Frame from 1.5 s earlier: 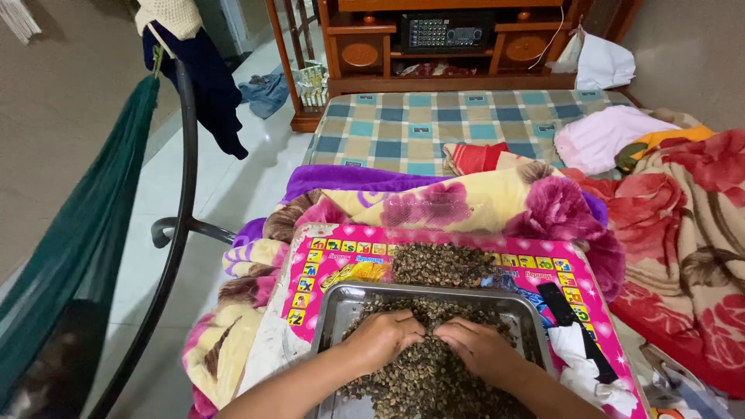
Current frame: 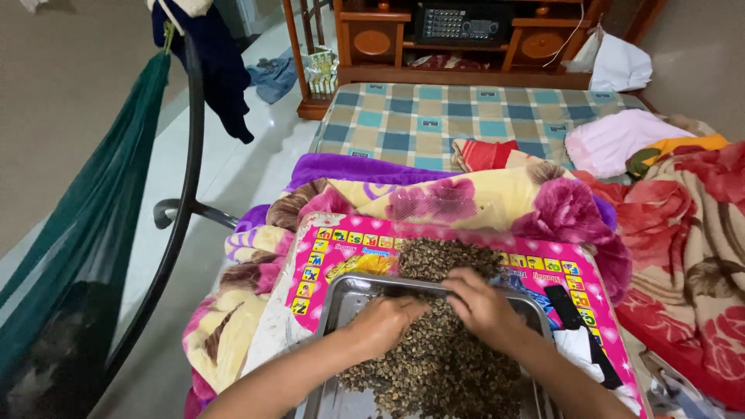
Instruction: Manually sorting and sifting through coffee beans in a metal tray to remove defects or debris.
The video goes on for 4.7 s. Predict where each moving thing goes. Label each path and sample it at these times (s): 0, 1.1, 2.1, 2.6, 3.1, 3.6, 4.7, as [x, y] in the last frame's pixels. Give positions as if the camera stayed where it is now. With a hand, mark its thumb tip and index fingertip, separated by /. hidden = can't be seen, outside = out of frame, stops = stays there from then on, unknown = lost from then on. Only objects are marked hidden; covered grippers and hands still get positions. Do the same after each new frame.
heap of coffee beans: [428, 361] [432, 366] [433, 362] [431, 364] [413, 357] [428, 364] [431, 367]
left hand: [398, 315]/[429, 302] [430, 329]/[425, 326] [440, 355]/[404, 346] [439, 327]/[403, 337] [433, 271]/[420, 275] [397, 340]/[402, 355] [385, 333]/[418, 332]
right hand: [452, 297]/[444, 284] [447, 331]/[441, 326] [453, 299]/[447, 295] [450, 313]/[448, 284] [449, 350]/[445, 352] [444, 369]/[437, 344] [461, 343]/[440, 330]

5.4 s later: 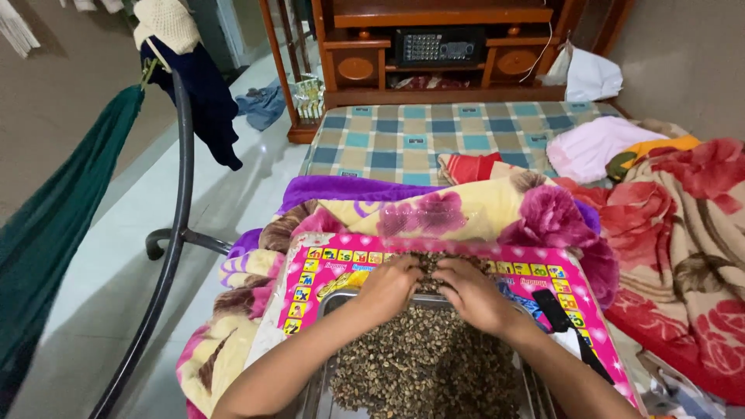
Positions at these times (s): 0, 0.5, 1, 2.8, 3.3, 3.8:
heap of coffee beans: [424, 363] [421, 377] [422, 380] [434, 374] [436, 373] [423, 374]
left hand: [415, 283]/[417, 278] [387, 361]/[403, 361] [418, 359]/[405, 354] [408, 351]/[407, 351] [408, 350]/[408, 349] [414, 297]/[415, 311]
right hand: [441, 286]/[432, 272] [436, 360]/[429, 352] [442, 353]/[431, 350] unknown

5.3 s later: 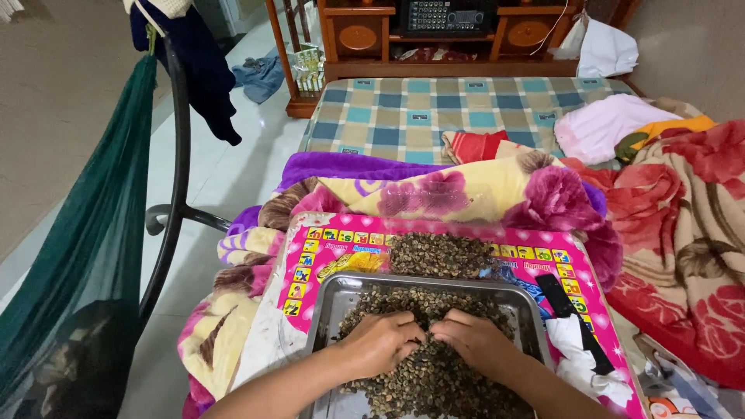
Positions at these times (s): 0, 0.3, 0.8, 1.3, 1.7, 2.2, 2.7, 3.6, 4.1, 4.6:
left hand: [409, 341]/[418, 338] [403, 318]/[409, 327] [421, 281]/[417, 280] [392, 346]/[401, 349] [417, 335]/[413, 335] [417, 333]/[410, 338] [410, 327]/[413, 331] [397, 299]/[409, 302] [394, 330]/[410, 327] [383, 340]/[399, 354]
right hand: [443, 340]/[433, 334] [452, 322]/[441, 317] [445, 270]/[444, 258] [438, 356]/[431, 348] [445, 344]/[429, 332] [442, 341]/[430, 329] [442, 340]/[430, 329] [459, 273]/[457, 258] [435, 356]/[431, 337] [435, 344]/[437, 344]

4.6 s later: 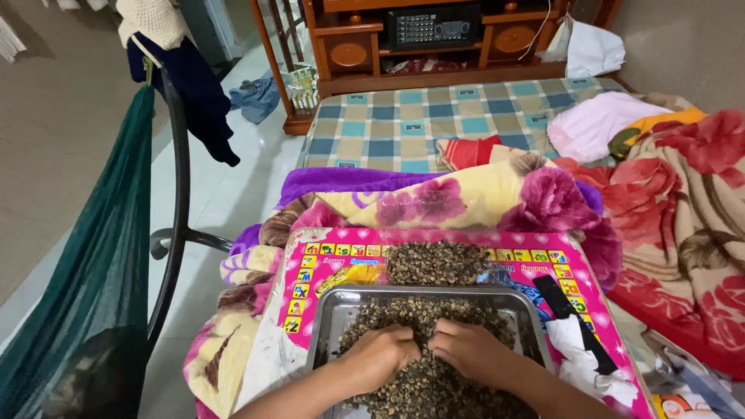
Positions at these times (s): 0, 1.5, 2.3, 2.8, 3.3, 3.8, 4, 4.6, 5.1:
left hand: [385, 352]/[401, 367] [425, 359]/[420, 341] [387, 355]/[417, 360] [404, 356]/[419, 348] [416, 326]/[414, 324] [420, 310]/[415, 301] [417, 377]/[414, 347] [394, 352]/[413, 355] [422, 368]/[413, 363]
right hand: [437, 354]/[439, 354] [443, 375]/[437, 344] [443, 360]/[431, 350] [449, 296]/[436, 288] [442, 353]/[434, 329] [448, 359]/[439, 357] [453, 357]/[433, 350] [453, 353]/[433, 343] [454, 260]/[440, 241]

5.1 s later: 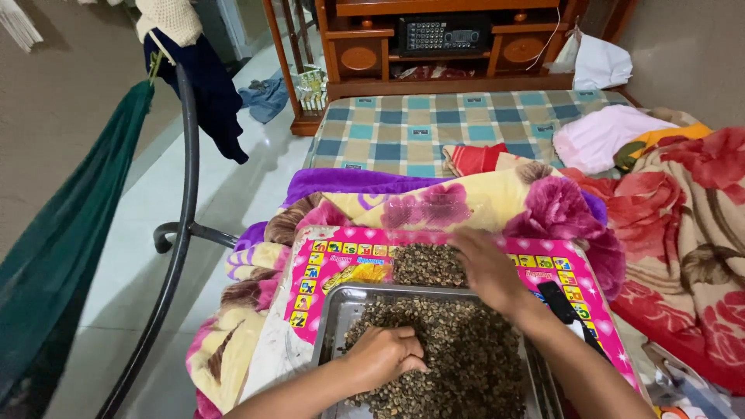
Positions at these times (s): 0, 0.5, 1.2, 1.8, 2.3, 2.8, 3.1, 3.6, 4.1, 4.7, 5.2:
heap of coffee beans: [435, 361] [419, 361] [429, 363] [429, 365] [428, 364] [429, 363] [428, 360] [428, 358] [429, 362] [419, 362] [432, 360]
left hand: [426, 368]/[417, 362] [437, 275]/[415, 275] [392, 368]/[415, 372] [424, 376]/[418, 372] [426, 308]/[422, 308] [417, 340]/[410, 330] [398, 378]/[411, 351] [410, 357]/[408, 364] [409, 355]/[409, 358] [429, 293]/[425, 265] [395, 373]/[408, 372]
right hand: [460, 263]/[448, 243] [455, 388]/[437, 350] [443, 361]/[438, 356] [445, 360]/[437, 357] [444, 300]/[438, 299] [450, 335]/[444, 316] [442, 386]/[435, 353] [440, 385]/[435, 359] [449, 369]/[437, 359] [453, 366]/[435, 356] [454, 363]/[440, 355]

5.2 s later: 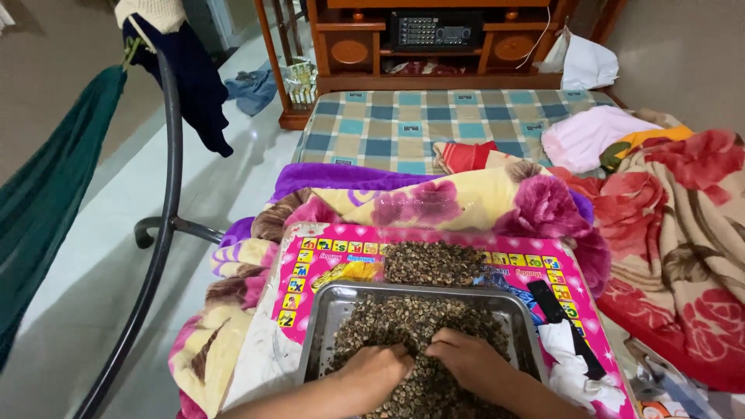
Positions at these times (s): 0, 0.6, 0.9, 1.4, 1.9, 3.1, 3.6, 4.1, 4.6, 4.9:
left hand: [385, 374]/[398, 372] [392, 388]/[403, 391] [396, 378]/[410, 383] [413, 358]/[413, 366] [418, 357]/[414, 357] [407, 384]/[413, 347] [378, 362]/[402, 362] [373, 357]/[403, 361] [377, 358]/[403, 361] [370, 355]/[379, 370]
right hand: [444, 360]/[430, 353] [441, 362]/[431, 354] [441, 360]/[430, 355] [441, 363]/[431, 357] [452, 302]/[439, 299] [441, 362]/[432, 353] [442, 394]/[423, 359] [442, 343]/[433, 330] [450, 340]/[433, 326] [440, 345]/[441, 339]

